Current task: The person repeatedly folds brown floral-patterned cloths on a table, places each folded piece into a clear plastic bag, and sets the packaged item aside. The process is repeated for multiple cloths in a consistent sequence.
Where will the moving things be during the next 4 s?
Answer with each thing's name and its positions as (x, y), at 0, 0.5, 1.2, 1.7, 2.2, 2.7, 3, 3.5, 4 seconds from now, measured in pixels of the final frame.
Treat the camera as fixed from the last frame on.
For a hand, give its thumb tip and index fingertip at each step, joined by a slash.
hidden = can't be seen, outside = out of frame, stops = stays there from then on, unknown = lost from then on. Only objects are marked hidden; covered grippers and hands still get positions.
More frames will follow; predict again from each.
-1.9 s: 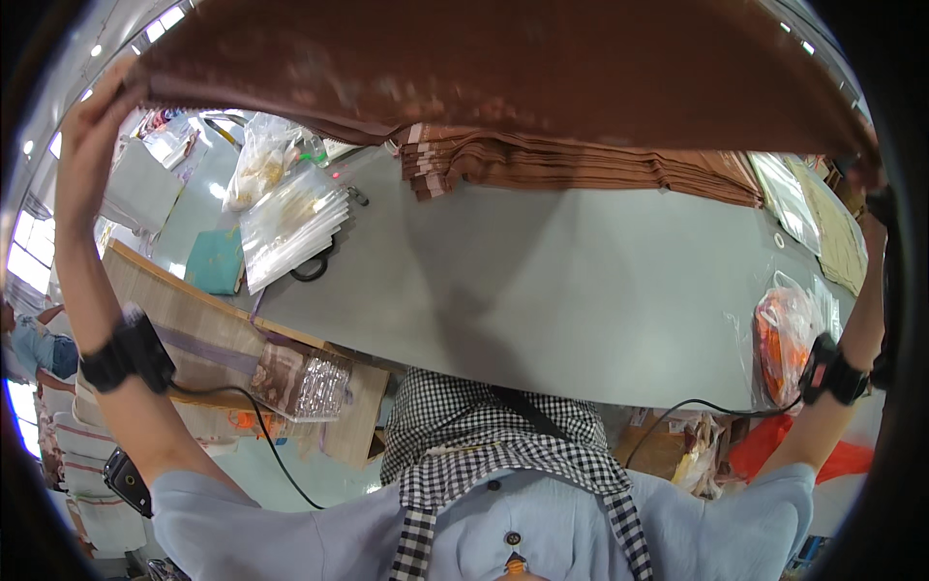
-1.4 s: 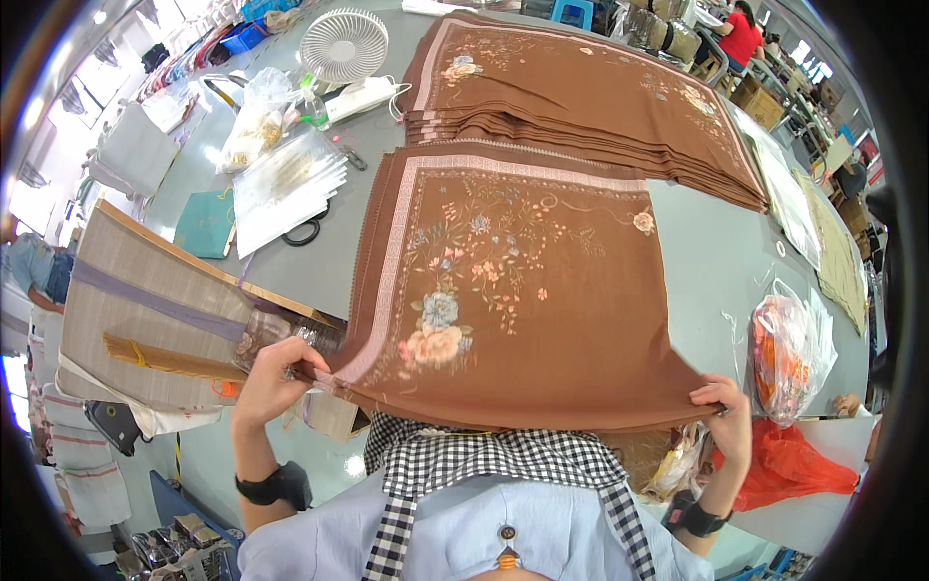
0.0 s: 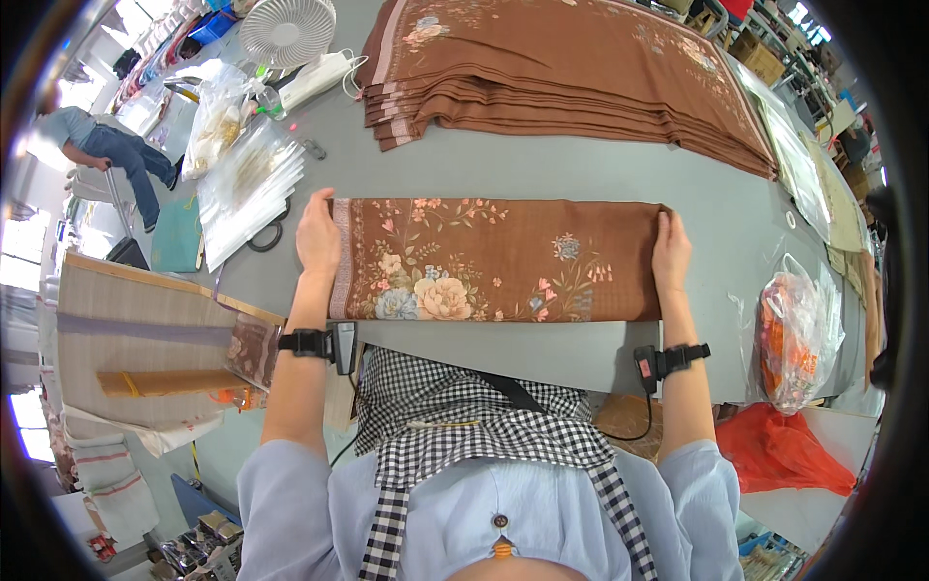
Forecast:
brown floral cloth: (496, 260) (508, 265) (459, 270) (486, 259) (512, 279) (519, 285) (557, 268) (555, 255) (518, 278)
clear plastic bag: hidden hidden hidden hidden hidden hidden (247, 185) (315, 178) (433, 229)
left hand: (325, 209)/(324, 192) (587, 367)/(599, 314) (367, 303)/(348, 306) (515, 275)/(502, 224) (508, 294)/(500, 245) (454, 287)/(463, 279) (283, 180)/(288, 172) (346, 211)/(354, 191) (448, 290)/(441, 286)
right hand: (665, 218)/(668, 209) (659, 240)/(649, 223) (502, 262)/(514, 219) (537, 279)/(530, 263) (573, 259)/(574, 241) (479, 290)/(476, 245) (537, 255)/(530, 227) (533, 246)/(522, 219) (500, 263)/(483, 246)

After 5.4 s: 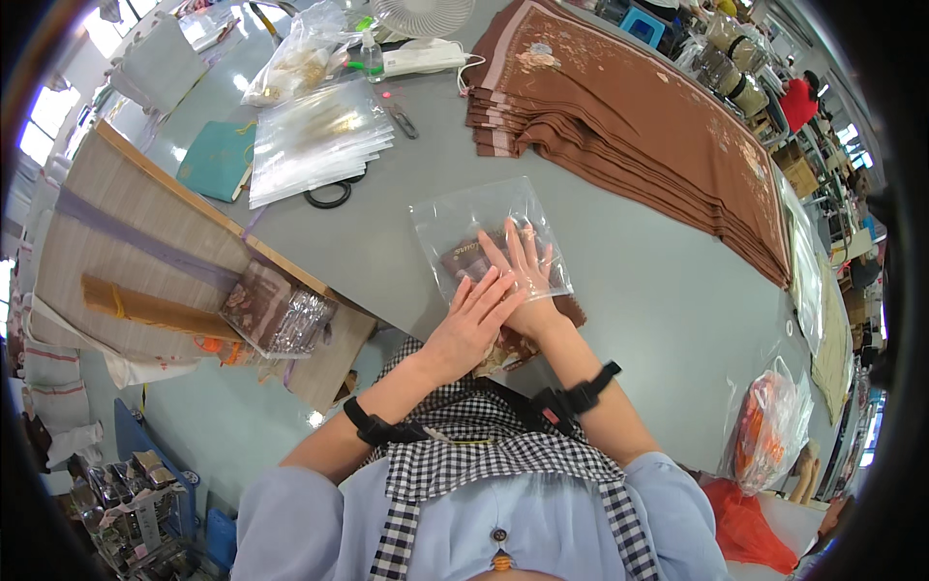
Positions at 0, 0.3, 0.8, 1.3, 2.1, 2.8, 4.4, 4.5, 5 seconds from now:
brown floral cloth: (508, 298) (508, 293) (500, 302) (483, 283) (458, 283) (444, 281) (252, 298) stops
clear plastic bag: (489, 244) (488, 257) (495, 292) (480, 283) (457, 289) (430, 291) (255, 297) stops
left hand: (494, 330)/(517, 295) (494, 338)/(517, 309) (524, 419)/(536, 375) (513, 294)/(516, 249) (411, 317)/(410, 303) (412, 333)/(394, 313) (364, 188)/(363, 161) (472, 118)/(476, 103) (472, 65)/(474, 65)
right hand: (484, 292)/(487, 248) (534, 361)/(503, 337) (525, 359)/(509, 337) (484, 382)/(471, 340) (523, 344)/(515, 327) (525, 331)/(515, 319) (539, 340)/(529, 328) (581, 303)/(574, 293) (680, 201)/(679, 194)

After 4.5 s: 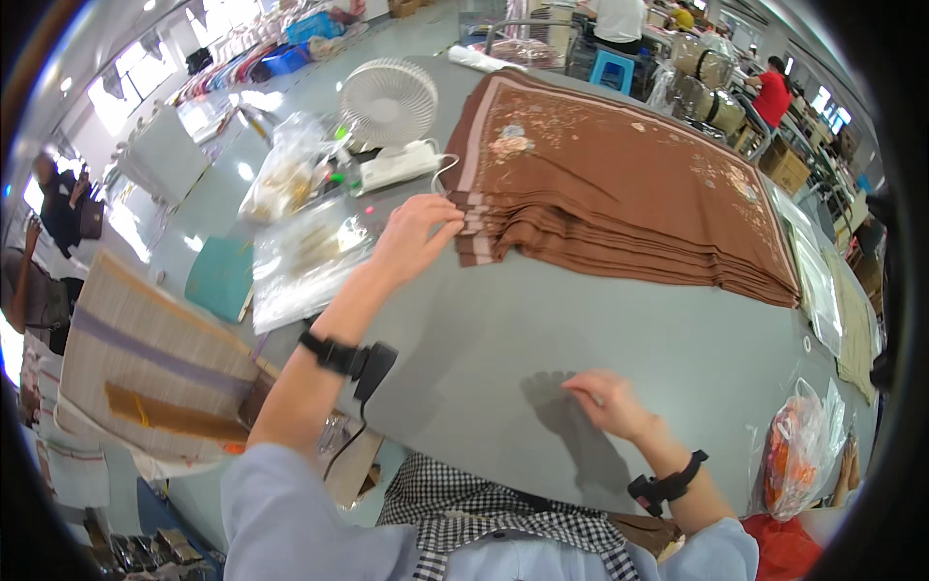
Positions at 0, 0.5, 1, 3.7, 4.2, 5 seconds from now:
brown floral cloth: (624, 167) (636, 177) (630, 166) (592, 110) (572, 373) (553, 368)
left hand: (448, 233)/(450, 215) (448, 163)/(451, 162) (462, 169)/(463, 162) outside (316, 463)/(339, 448) (413, 404)/(404, 372)
right hand: (577, 395)/(570, 388) (672, 260)/(670, 253) (725, 216)/(723, 209) unknown

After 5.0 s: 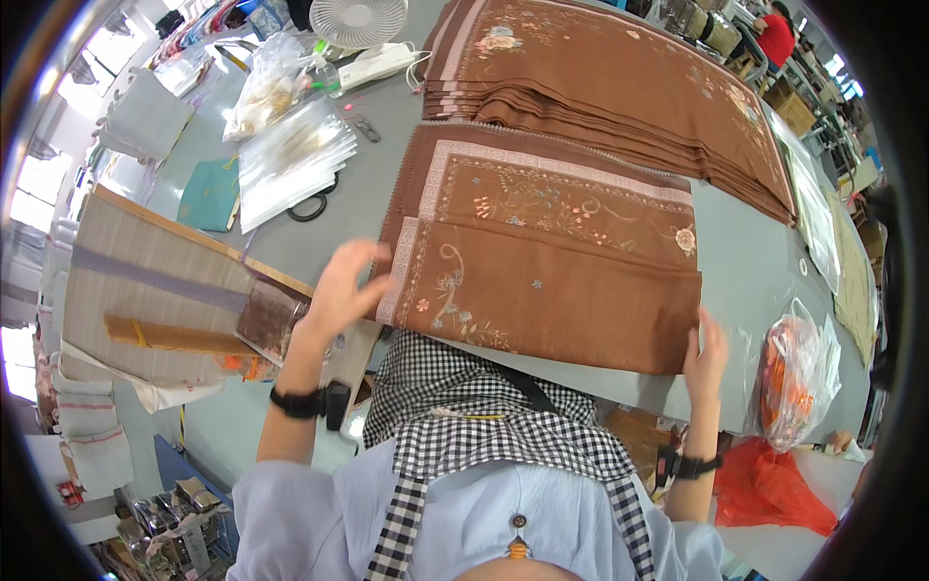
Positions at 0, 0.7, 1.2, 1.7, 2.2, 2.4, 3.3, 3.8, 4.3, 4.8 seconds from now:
brown floral cloth: (540, 254) (556, 281) (555, 287) (516, 275) (522, 266) (546, 272) (554, 311) (589, 302) (559, 318) (555, 319)
clear plastic bag: hidden hidden hidden hidden hidden hidden (284, 157) (295, 155) (521, 238) (513, 232)
left hand: (393, 279)/(383, 246) (390, 187)/(395, 174) (593, 395)/(613, 350) (395, 258)/(377, 248) (480, 279)/(479, 223) (587, 312)/(599, 270) (487, 301)/(500, 291) (299, 164)/(305, 158) (508, 306)/(509, 298) (479, 297)/(477, 287)
right hand: (690, 335)/(693, 309) (723, 282)/(718, 289) (697, 314)/(695, 302) (542, 297)/(571, 254) (494, 296)/(495, 264) (595, 300)/(593, 283) (515, 303)/(515, 266) (561, 283)/(558, 255) (530, 289)/(524, 265) (515, 305)/(506, 280)

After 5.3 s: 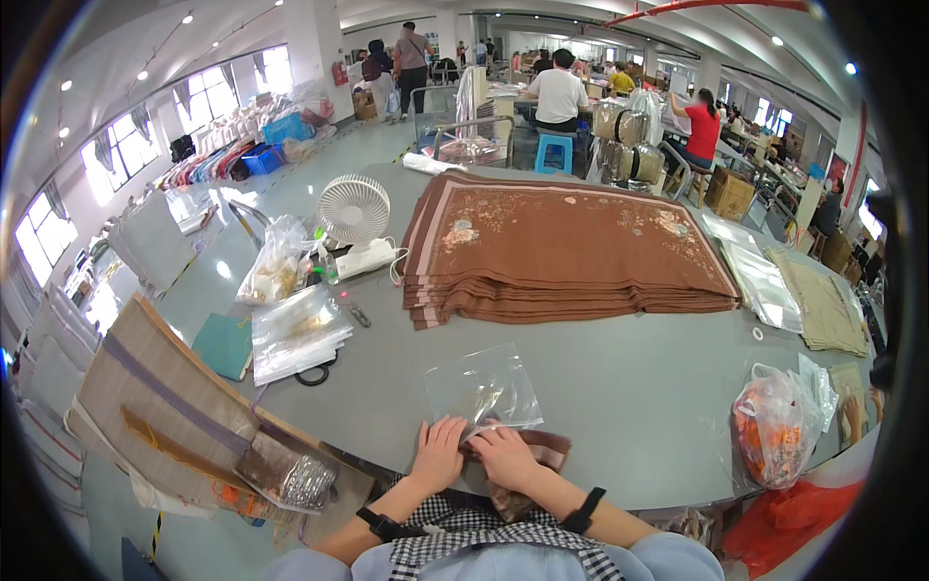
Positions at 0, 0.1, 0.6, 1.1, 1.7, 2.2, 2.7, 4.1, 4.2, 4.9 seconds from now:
brown floral cloth: (520, 468) (523, 459) (487, 429) (469, 432) (462, 422) (460, 422) (458, 420) (458, 424) (461, 423) (435, 458)
clear plastic bag: (482, 392) (476, 393) (450, 393) (451, 407) (457, 420) (456, 419) (456, 420) (456, 426) (459, 424) (435, 458)
left hand: (455, 453)/(461, 423) (457, 454)/(465, 423) (470, 457)/(489, 427) (499, 515)/(510, 493) (486, 486)/(497, 473) (487, 430)/(485, 395) (484, 433)/(485, 396) (447, 479)/(449, 492) (454, 478)/(454, 491) (403, 481)/(415, 475)
right hand: (488, 456)/(479, 437) (487, 442)/(485, 419) (466, 451)/(457, 416) (506, 471)/(484, 462) (469, 486)/(458, 450) (477, 501)/(459, 466) (487, 485)/(486, 443) (470, 493)/(459, 484) (463, 492)/(459, 484) (454, 461)/(442, 426)

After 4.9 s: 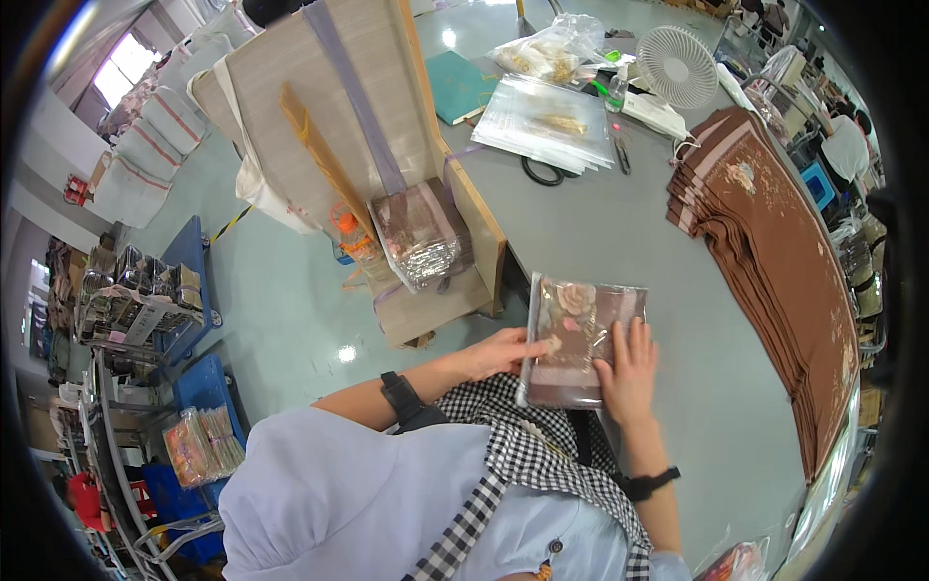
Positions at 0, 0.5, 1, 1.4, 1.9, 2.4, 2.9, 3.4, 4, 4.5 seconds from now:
brown floral cloth: (584, 343) (380, 227) (421, 225) stops
clear plastic bag: (584, 343) (380, 227) (424, 227) stops
brown floral cloth: (791, 254) (791, 254) (791, 254) (805, 262) (810, 258) (770, 251) (750, 297) (776, 296) (838, 228) (733, 338)
left hand: (544, 341)/(554, 342) (377, 231)/(387, 223) (450, 205)/(437, 174) (695, 190)/(697, 189) (706, 149)/(708, 147) (554, 126)/(561, 138) (665, 399)/(666, 388) outside outside (567, 193)/(596, 180)
right hand: (597, 361)/(618, 323) (623, 377)/(636, 350) (615, 385)/(631, 358) (677, 396)/(678, 383) (696, 395)/(701, 383) (775, 347)/(785, 323) unknown

